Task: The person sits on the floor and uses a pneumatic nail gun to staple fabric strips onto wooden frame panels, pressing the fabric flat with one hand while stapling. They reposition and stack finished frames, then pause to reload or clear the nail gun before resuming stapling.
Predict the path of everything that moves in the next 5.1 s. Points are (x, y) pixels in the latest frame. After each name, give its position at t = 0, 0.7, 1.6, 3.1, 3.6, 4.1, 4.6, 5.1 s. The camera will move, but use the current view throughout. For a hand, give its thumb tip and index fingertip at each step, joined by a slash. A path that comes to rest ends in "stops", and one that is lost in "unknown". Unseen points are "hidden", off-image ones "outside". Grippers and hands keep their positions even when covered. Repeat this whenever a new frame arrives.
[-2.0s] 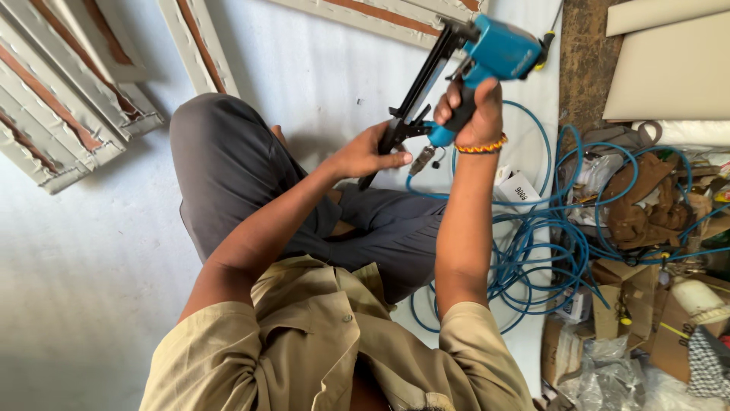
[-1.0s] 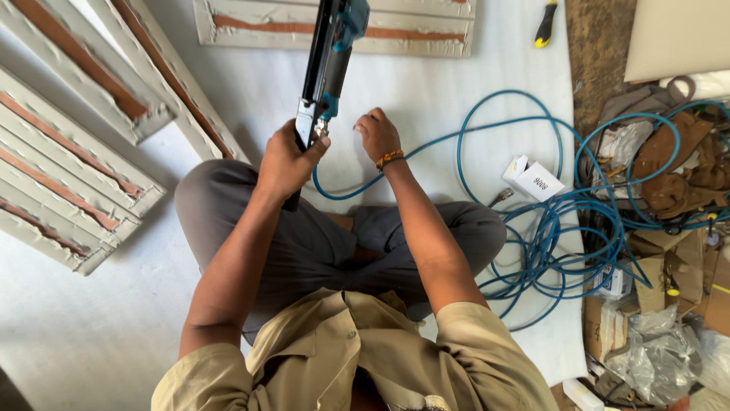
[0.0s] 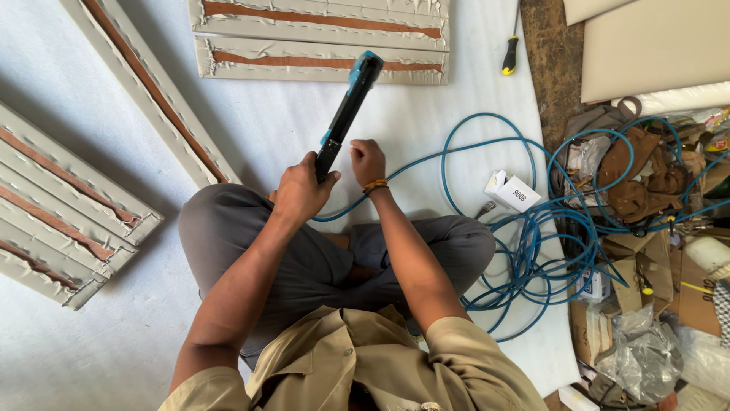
blue and black pneumatic staple gun: (348, 111) (339, 111) (339, 113) (350, 126) (355, 123) (354, 124) (361, 117) (379, 127)
short metal staple strip: hidden (427, 210) (424, 217) (360, 108) hidden hidden hidden hidden
left hand: (338, 174)/(319, 170) (337, 173)/(314, 175) (337, 175)/(317, 175) (350, 180)/(330, 172) (351, 179)/(331, 172) (349, 179)/(329, 170) (348, 178)/(330, 168) (369, 195)/(363, 195)
right hand: (348, 137)/(349, 128) (434, 219)/(435, 206) (432, 225)/(433, 213) (363, 109)/(359, 105) (373, 113)/(368, 102) (373, 125)/(365, 105) (403, 109)/(378, 110) (427, 105)/(391, 109)

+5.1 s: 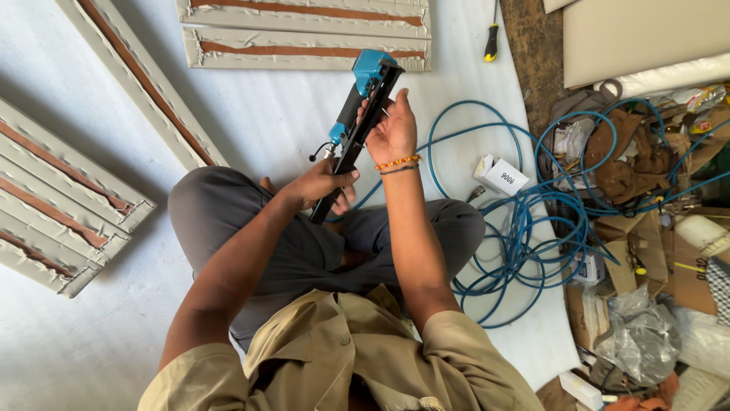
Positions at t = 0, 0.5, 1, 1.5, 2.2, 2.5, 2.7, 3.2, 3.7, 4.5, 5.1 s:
blue and black pneumatic staple gun: (363, 108) (390, 124) (345, 93) (320, 95) (318, 106) (316, 106) (313, 108) (312, 107) (322, 116) (332, 121) (334, 122)
left hand: (356, 176)/(351, 178) (325, 163)/(329, 154) (334, 177)/(325, 168) (318, 157)/(311, 165) (318, 161)/(313, 169) (316, 160)/(316, 166) (314, 160)/(313, 165) (311, 160)/(311, 167) (312, 174)/(312, 177) (321, 179)/(315, 183) (325, 184)/(321, 185)
right hand: (407, 84)/(373, 90) (409, 120)/(404, 128) (386, 159)/(382, 154) (390, 152)/(384, 145) (498, 197)/(503, 190) (479, 204)/(480, 201) (464, 203)/(467, 203) (466, 206)/(472, 198) (478, 192)/(487, 186) (497, 171)/(495, 170) (479, 170)/(484, 172)

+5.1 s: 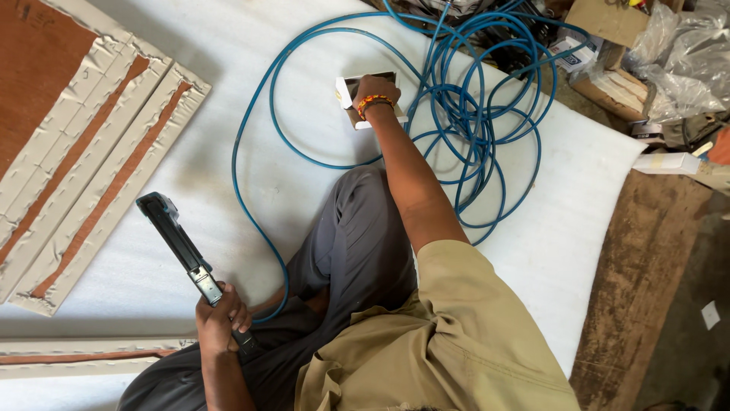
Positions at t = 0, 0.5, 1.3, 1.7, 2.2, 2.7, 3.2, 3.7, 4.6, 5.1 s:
blue and black pneumatic staple gun: (177, 237) (179, 237) (178, 240) (178, 243) (177, 245) (175, 245) (170, 256) (169, 257) (174, 266) (170, 261)
small white staple box: (363, 97) (364, 97) (365, 95) (365, 98) (370, 101) (352, 118) stops
short metal staple strip: hidden hidden hidden hidden hidden (337, 91) (274, 187) (276, 164) stops
right hand: (357, 100)/(366, 94) (354, 97)/(362, 87) (352, 88)/(357, 81) (358, 98)/(358, 93) (365, 101)/(362, 95) (335, 73)/(324, 76) (256, 179)/(255, 179) (254, 176)/(263, 176) (278, 152)/(265, 151) (265, 171)/(258, 165)

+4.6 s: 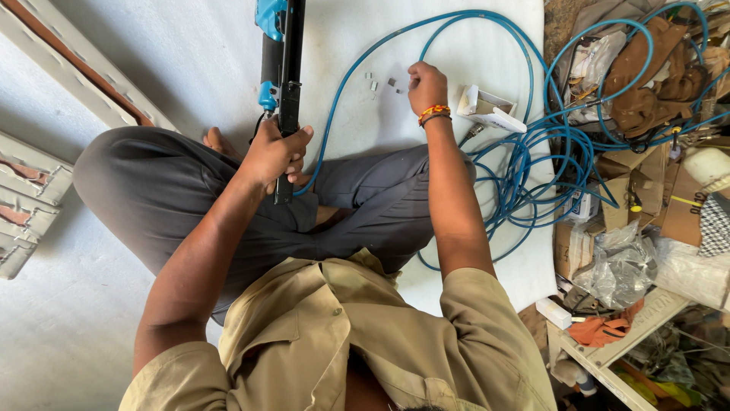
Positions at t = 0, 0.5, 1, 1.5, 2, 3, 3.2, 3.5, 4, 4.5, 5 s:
blue and black pneumatic staple gun: (281, 63) (286, 55) (300, 63) (298, 61) (298, 61) (276, 57) (279, 52) (279, 66) (279, 68) (282, 54) (281, 61)
short metal staple strip: (391, 82) (396, 79) (334, 40) (317, 45) (319, 43) hidden hidden hidden hidden hidden hidden
short metal staple strip: hidden hidden hidden hidden hidden hidden (383, 81) (374, 54) (297, 43) hidden hidden
left hand: (311, 127)/(297, 138) (315, 130)/(300, 138) (323, 136)/(312, 136) (325, 136)/(314, 135) (325, 137)/(315, 135) (304, 90)/(302, 106) (310, 80)/(310, 100) (308, 116)/(306, 125) (314, 120)/(307, 128) (316, 95)/(317, 107) (308, 113)/(310, 123)
right hand: (410, 70)/(404, 59) (385, 72)/(389, 62) (335, 47)/(332, 32) (324, 49)/(313, 33) (321, 51)/(312, 34) (364, 78)/(372, 74) (371, 84)/(380, 72) (367, 56)/(374, 46) (300, 47)/(306, 35) (350, 18)/(351, 17) (352, 66)/(356, 57)

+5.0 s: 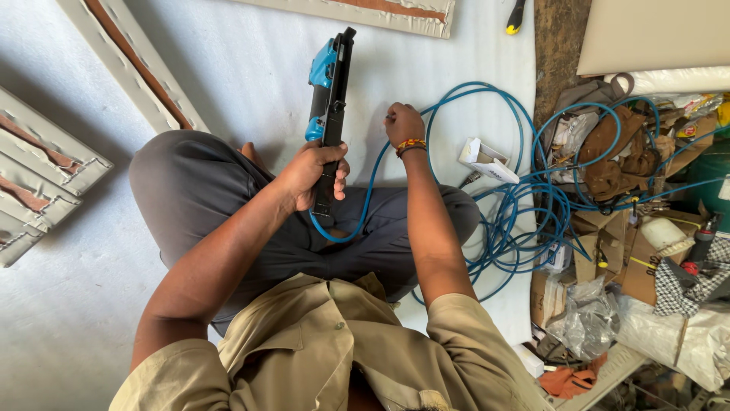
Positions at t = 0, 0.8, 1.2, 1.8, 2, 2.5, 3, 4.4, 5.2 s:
blue and black pneumatic staple gun: (330, 97) (328, 100) (329, 98) (331, 100) (330, 97) (332, 102) (332, 101) (374, 98) (383, 110)
short metal staple strip: (388, 118) (339, 81) hidden hidden hidden hidden hidden hidden hidden
short metal staple strip: hidden hidden (413, 135) (413, 135) (413, 134) (403, 104) (342, 78) hidden hidden
left hand: (345, 144)/(344, 152) (348, 150)/(345, 154) (347, 149)/(345, 152) (345, 144)/(342, 151) (341, 143)/(338, 148) (348, 152)/(347, 155) (350, 152)/(347, 153) (313, 184)/(323, 193) (333, 133)/(350, 141)
right hand: (379, 109)/(384, 103) (338, 86)/(345, 79) (346, 70)/(351, 58) (420, 133)/(418, 126) (402, 128)/(410, 127) (399, 96)/(401, 92) (342, 80)/(347, 76) (399, 84)/(363, 79) (409, 123)/(368, 120)

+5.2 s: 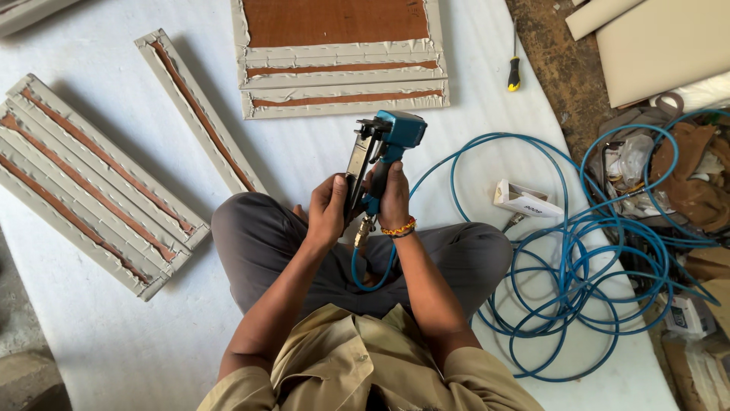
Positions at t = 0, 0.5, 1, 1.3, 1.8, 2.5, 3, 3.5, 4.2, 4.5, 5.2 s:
blue and black pneumatic staple gun: (380, 158) (402, 154) (532, 29) outside (448, 27) (400, 92) (408, 135) (437, 153) (437, 143) (441, 151) (489, 88)
blue air hose: (570, 263) (570, 263) (570, 263) (570, 263) (517, 255) (535, 258) (575, 225) stops
left hand: (340, 178)/(359, 185) (345, 161)/(364, 167) (370, 188)/(360, 181) (343, 140)/(330, 130) (424, 224)/(415, 216) (516, 245)/(513, 246) (328, 138)/(318, 135) (410, 126)/(413, 73) (410, 129)/(415, 86) stops
right hand: (402, 163)/(375, 170) (412, 175)/(402, 167) (518, 38)/(534, 25) outside outside (407, 112)/(418, 90) (418, 151)/(420, 133) (447, 163)/(446, 149) (449, 152)/(444, 139) (455, 157)/(453, 143) (493, 95)/(496, 85)

